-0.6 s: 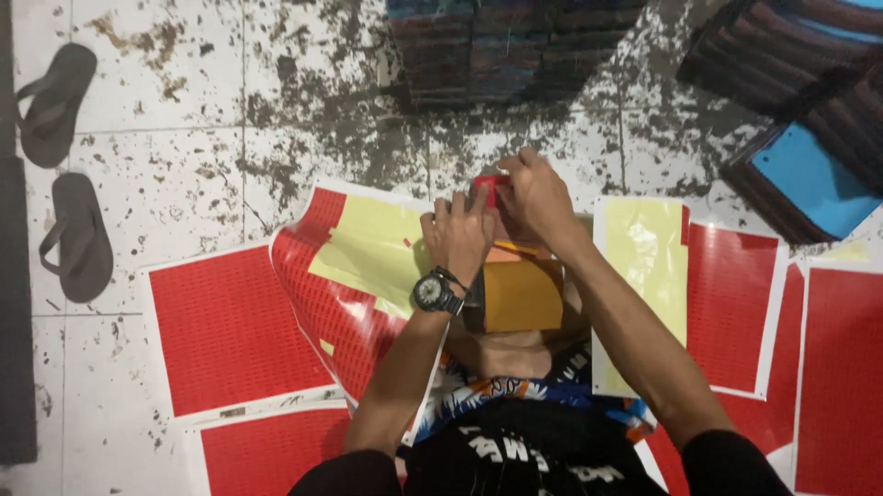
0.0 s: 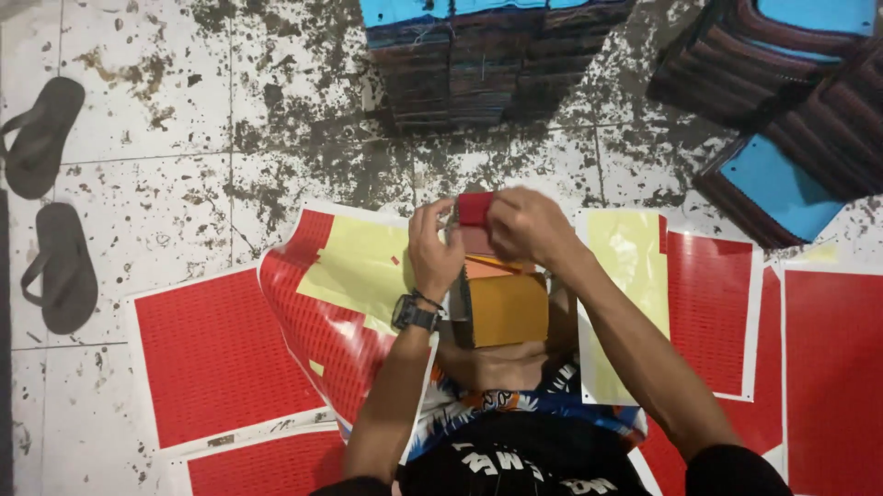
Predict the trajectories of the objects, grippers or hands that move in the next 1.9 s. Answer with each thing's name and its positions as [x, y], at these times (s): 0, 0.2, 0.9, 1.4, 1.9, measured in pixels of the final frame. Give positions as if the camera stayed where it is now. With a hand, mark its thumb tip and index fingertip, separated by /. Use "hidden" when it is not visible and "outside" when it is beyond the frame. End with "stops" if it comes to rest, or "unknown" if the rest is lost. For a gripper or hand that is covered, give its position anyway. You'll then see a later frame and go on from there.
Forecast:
left hand: [453, 229]/[455, 201] [449, 224]/[468, 218] [448, 217]/[463, 217] [455, 219]/[463, 219] [469, 232]/[475, 217]
right hand: [495, 225]/[498, 218] [491, 269]/[482, 234] [497, 219]/[492, 200] [495, 219]/[496, 209] [528, 327]/[527, 324]

